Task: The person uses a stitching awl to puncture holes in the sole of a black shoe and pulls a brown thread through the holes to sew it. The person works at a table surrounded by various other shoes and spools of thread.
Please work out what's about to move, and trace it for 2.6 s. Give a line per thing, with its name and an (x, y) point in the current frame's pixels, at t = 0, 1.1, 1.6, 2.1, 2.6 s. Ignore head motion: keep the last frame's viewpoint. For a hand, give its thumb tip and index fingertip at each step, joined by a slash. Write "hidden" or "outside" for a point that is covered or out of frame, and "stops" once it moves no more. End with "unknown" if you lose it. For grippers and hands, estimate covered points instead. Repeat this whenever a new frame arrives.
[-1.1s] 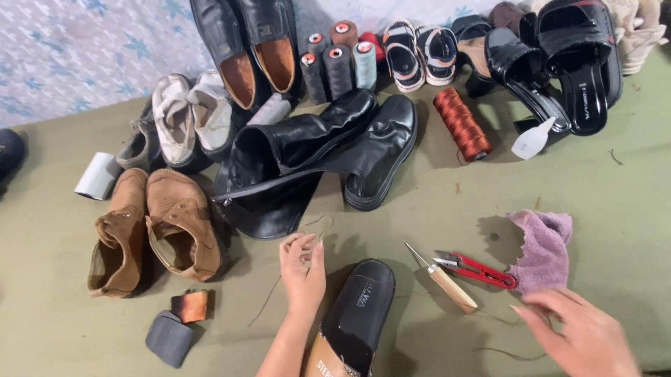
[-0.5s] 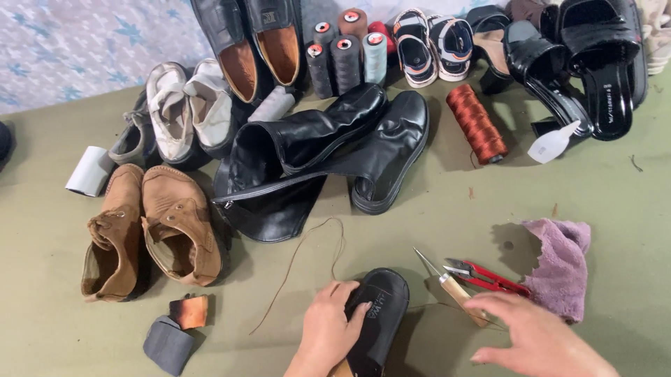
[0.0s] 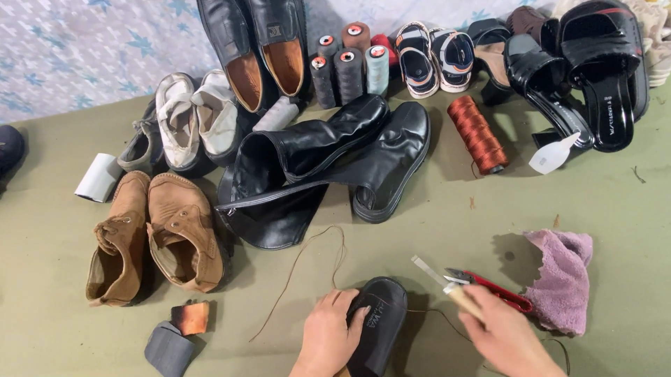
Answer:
wooden-handled stitching awl: (455, 292) (415, 316) (414, 318) stops
right hand: (462, 317)/(460, 292) (421, 332)/(416, 307) (420, 333)/(415, 309) (418, 333)/(417, 316) (419, 332)/(409, 307)

